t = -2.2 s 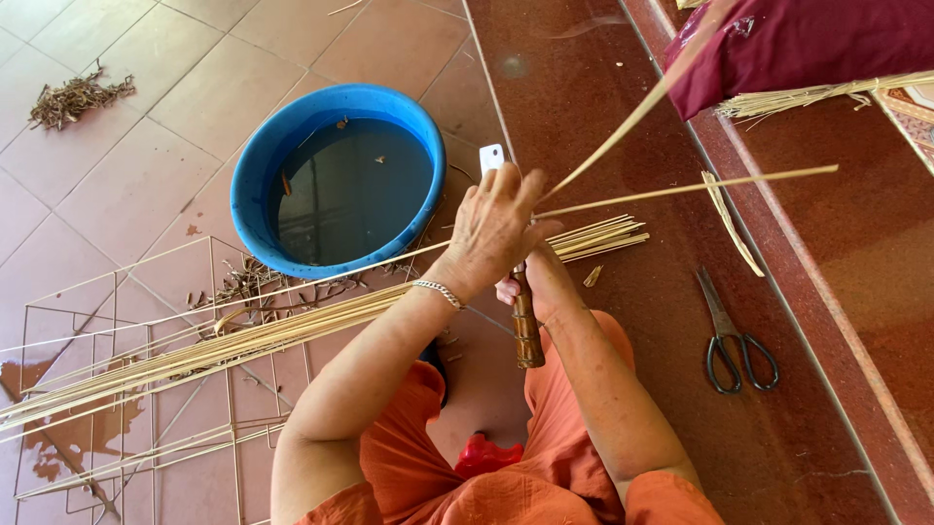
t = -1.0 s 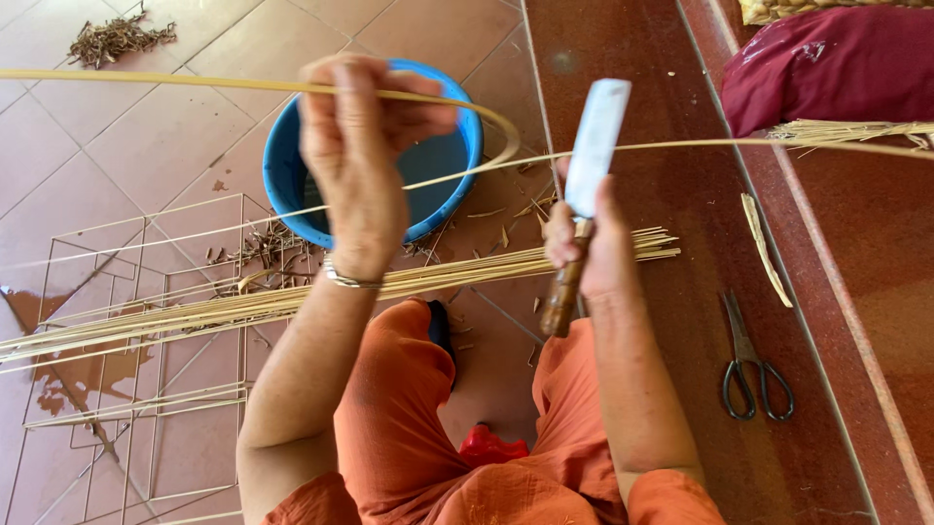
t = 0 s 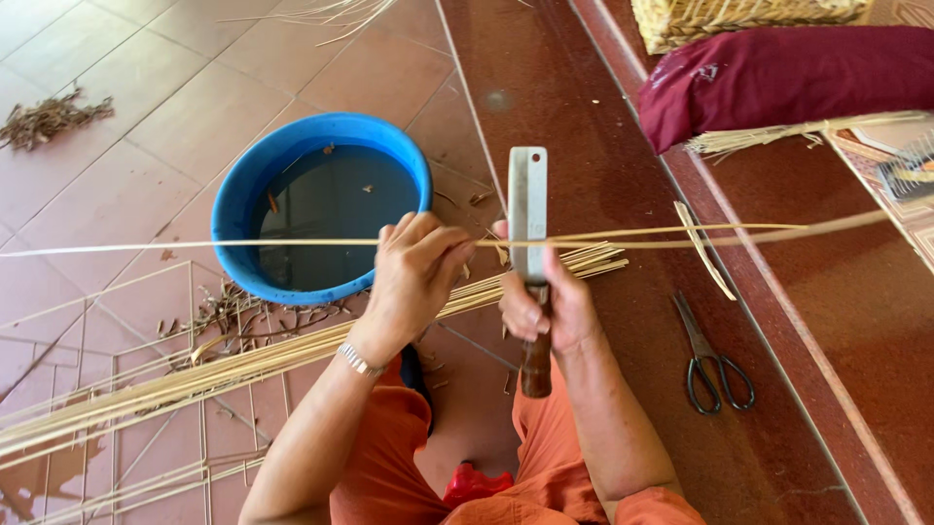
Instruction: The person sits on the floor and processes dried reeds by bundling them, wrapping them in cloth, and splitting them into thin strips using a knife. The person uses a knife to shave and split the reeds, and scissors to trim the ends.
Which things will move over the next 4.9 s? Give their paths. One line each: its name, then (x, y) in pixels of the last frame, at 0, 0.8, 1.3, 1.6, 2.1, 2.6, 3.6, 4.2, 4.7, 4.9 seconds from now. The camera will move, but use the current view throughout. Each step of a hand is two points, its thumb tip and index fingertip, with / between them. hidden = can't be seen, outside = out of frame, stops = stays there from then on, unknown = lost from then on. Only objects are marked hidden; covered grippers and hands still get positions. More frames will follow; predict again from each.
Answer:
wooden-handled knife: (531, 270) (559, 262) (591, 254) (592, 232) (599, 193) (535, 198) (475, 452) (480, 370) (501, 256) (516, 229)
long reed strip: (482, 242) (545, 465) (428, 341) (403, 311) (380, 288) (380, 256) (512, 494) (443, 433) (347, 332) (342, 313)
left hand: (470, 250)/(466, 242) (402, 448)/(386, 404) (383, 313)/(361, 302) (394, 306)/(368, 308) (372, 293)/(364, 289) (371, 261)/(372, 262) unknown
right hand: (556, 245)/(495, 232) (570, 462)/(498, 440) (637, 317)/(561, 300) (649, 241)/(586, 235) (636, 164)/(596, 181) (571, 182)/(513, 184) (491, 502)/(444, 487) (531, 429)/(466, 416) (554, 243)/(504, 255) (557, 208)/(512, 216)

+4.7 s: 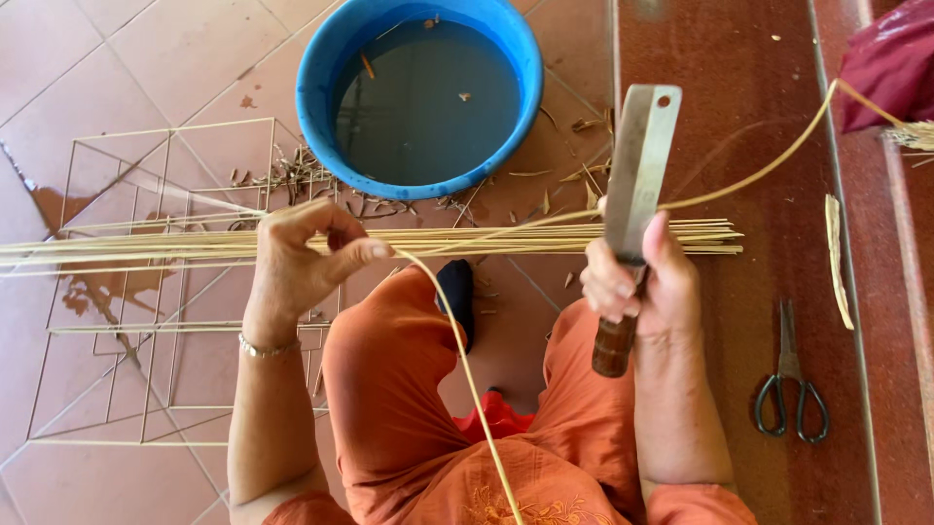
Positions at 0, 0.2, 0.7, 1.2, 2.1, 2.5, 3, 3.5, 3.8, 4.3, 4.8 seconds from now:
wooden-handled knife: (630, 233) (638, 194) (648, 140) (642, 142) (449, 256) (669, 296) (714, 355) (676, 357) stops
black-handled scissors: (790, 379) (790, 379) (790, 379) (790, 379) (790, 379) (790, 379) (790, 379) (782, 336) (747, 333) (621, 376) (339, 354)
long reed strip: (401, 252) (397, 226) (383, 197) (359, 195) (396, 215) (394, 182) (625, 132) (573, 134) (504, 161) (517, 159) (539, 169)
thin split reed strip: hidden hidden hidden hidden (719, 191) (445, 108) (668, 177) (653, 157) (562, 158) (547, 168) (566, 181)
left hand: (392, 247)/(361, 242) (388, 225)/(365, 219) (381, 202)/(371, 196) (356, 195)/(352, 194) (394, 217)/(389, 221) (301, 204)/(299, 203) (268, 227)/(261, 222) (276, 208)/(269, 213) (269, 211)/(270, 213) (308, 218)/(308, 221) (316, 248)/(314, 249)
right hand: (669, 216)/(599, 212) (681, 169)/(618, 164) (688, 108)/(642, 109) (684, 107)/(638, 97) (467, 210)/(422, 223) (652, 296)/(652, 269) (675, 375)/(707, 347) (763, 357)/(791, 344) (732, 333)/(766, 320) (714, 362)/(665, 327) (436, 310)/(406, 313)

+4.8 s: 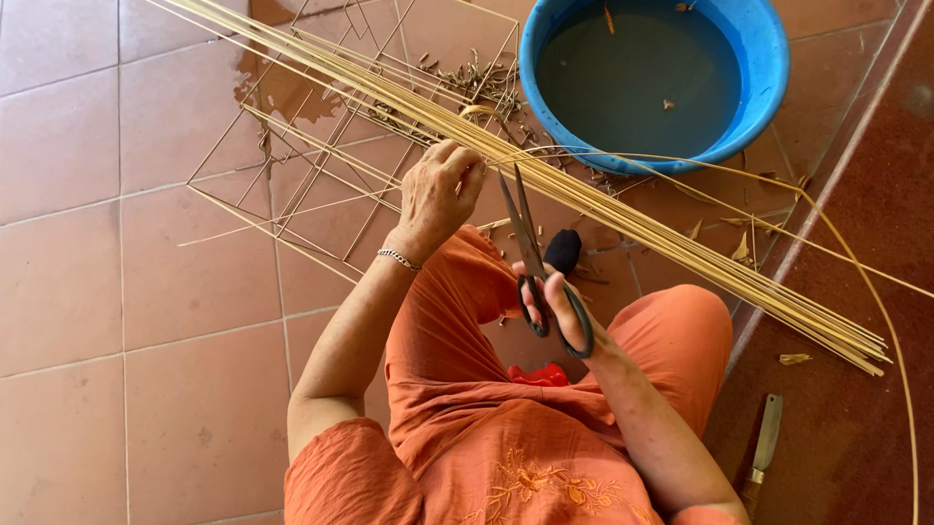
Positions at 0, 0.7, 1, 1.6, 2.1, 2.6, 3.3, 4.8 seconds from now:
black-handled scissors: (537, 270) (540, 238) (710, 281) (866, 497) outside outside outside outside
long reed strip: (803, 193) (758, 230) (758, 230) (758, 230) (758, 230) (758, 230) outside outside
thin split reed strip: (759, 220) (836, 244) stops
short reed offcut: hidden (305, 230) (248, 202) (317, 293) (336, 248) (355, 201) stops
left hand: (482, 164)/(478, 165) (477, 171)/(473, 174) (418, 166)/(421, 170) (402, 173)/(407, 167) (415, 139)/(418, 129) (658, 190)/(668, 186) (732, 203)/(729, 204) (732, 250)/(737, 247)
right hand: (561, 277)/(518, 266) (536, 245)/(524, 240) (694, 298)/(688, 273) (813, 464)/(812, 482) outside outside outside (717, 366)/(737, 363)

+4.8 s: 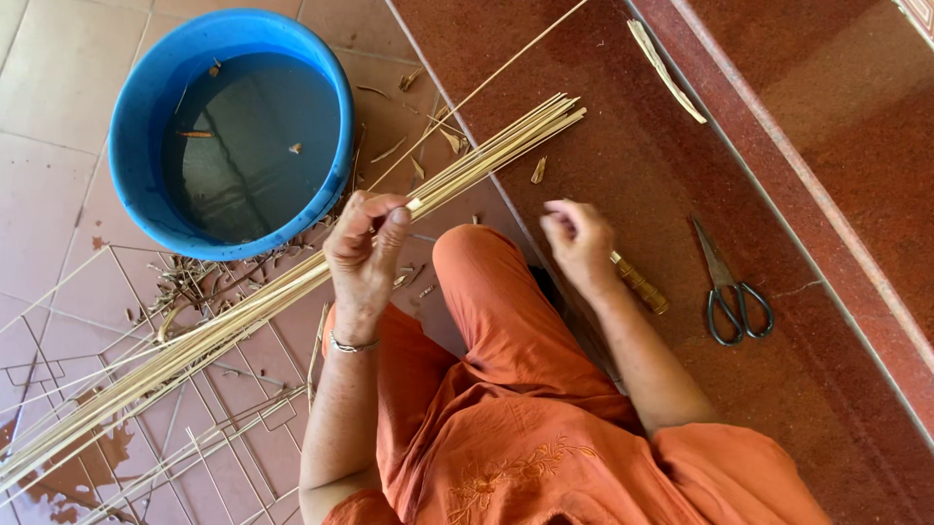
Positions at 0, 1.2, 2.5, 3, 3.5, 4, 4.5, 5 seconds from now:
wooden-handled knife: (628, 274) (456, 288) (462, 293) (486, 295) (509, 296) (531, 298) (521, 297) (519, 303)
long reed strip: (394, 211) (263, 323) (302, 292) (320, 290) (338, 288) (357, 286) (310, 300) (297, 304)
left hand: (407, 214)/(407, 208) (424, 270)/(421, 266) (436, 276)/(431, 275) (462, 252)/(464, 239) (471, 254)/(472, 243) (480, 283)/(480, 277) (487, 280)/(480, 276) (490, 285)/(482, 283)
right hand: (544, 230)/(549, 213) (500, 276)/(444, 249) (507, 288)/(443, 281) unknown

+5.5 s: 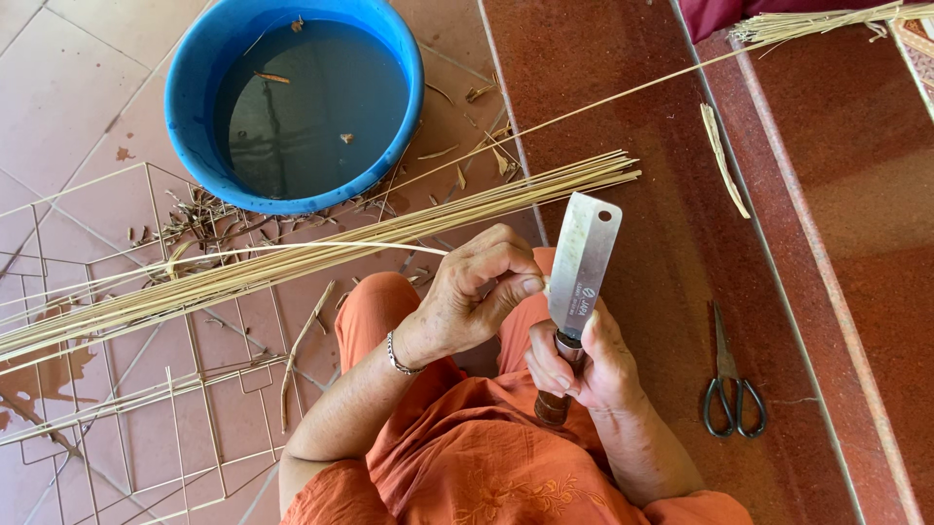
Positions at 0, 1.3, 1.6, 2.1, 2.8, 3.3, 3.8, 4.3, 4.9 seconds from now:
wooden-handled knife: (574, 309) (565, 286) (561, 284) (549, 269) (555, 284) (550, 281) (553, 268) (544, 273) (568, 255)
long reed strip: (365, 245) (356, 261) (355, 268) (355, 268) (353, 272) (354, 275) (356, 286) (367, 269) (352, 277)
left hand: (544, 287)/(531, 282) (528, 268)/(511, 265) (530, 269)/(514, 265) (526, 257)/(517, 255) (514, 261)/(506, 262) (515, 264)/(509, 264) (521, 259)/(509, 248) (521, 266)/(498, 274) (469, 273)/(463, 280)
right hand: (604, 318)/(549, 284) (596, 284)/(536, 258) (592, 282)/(535, 262) (577, 267)/(531, 257) (586, 272)/(520, 255) (584, 271)/(525, 263) (579, 258)/(534, 258) (567, 266)/(531, 270) (595, 238)/(538, 234)

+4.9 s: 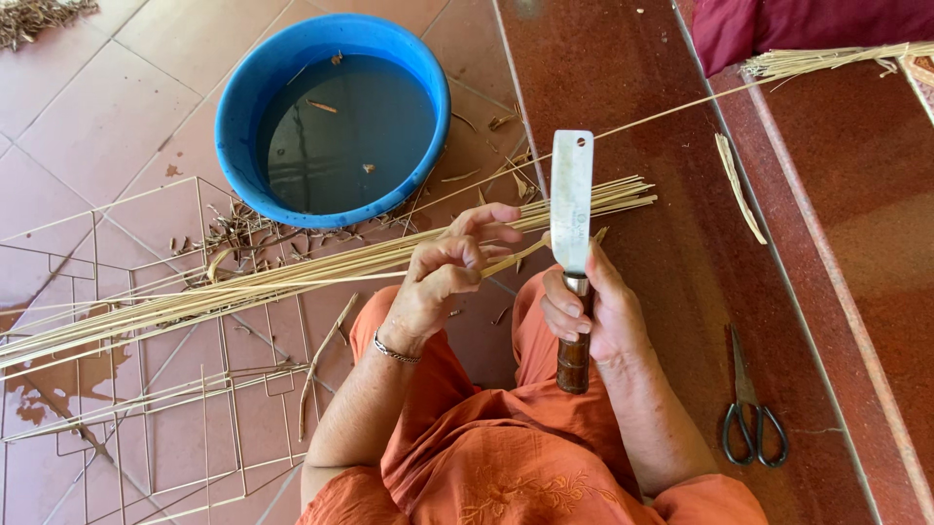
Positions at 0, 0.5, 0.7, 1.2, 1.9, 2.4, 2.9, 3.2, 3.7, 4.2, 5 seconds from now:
wooden-handled knife: (572, 262) (572, 273) (575, 348) (555, 475) (631, 332) (650, 257) (665, 214) (708, 230) (542, 289) (553, 270) (564, 221)
long reed strip: (372, 276) (386, 279) (364, 320) (348, 342) (346, 364) (353, 315) (347, 315) (454, 267) (510, 265) (500, 260) (471, 244)
left hand: (479, 274)/(473, 282) (510, 267)/(510, 259) (518, 364)/(525, 358) (525, 480)/(508, 462) (503, 425)/(466, 396) (486, 341)/(475, 331) (477, 303)/(475, 298) (471, 275)/(460, 274) (517, 271)/(478, 280) (496, 266)/(460, 277) (467, 251)/(456, 252)
right hand: (598, 247)/(545, 243) (601, 268)/(533, 259) (618, 365)/(544, 357) (647, 463)/(557, 442) (659, 342)/(585, 314) (684, 248)/(625, 224) (698, 197)/(647, 179) (724, 228)/(648, 186) (567, 272)/(521, 267) (573, 249)/(521, 248) (581, 197)/(540, 200)

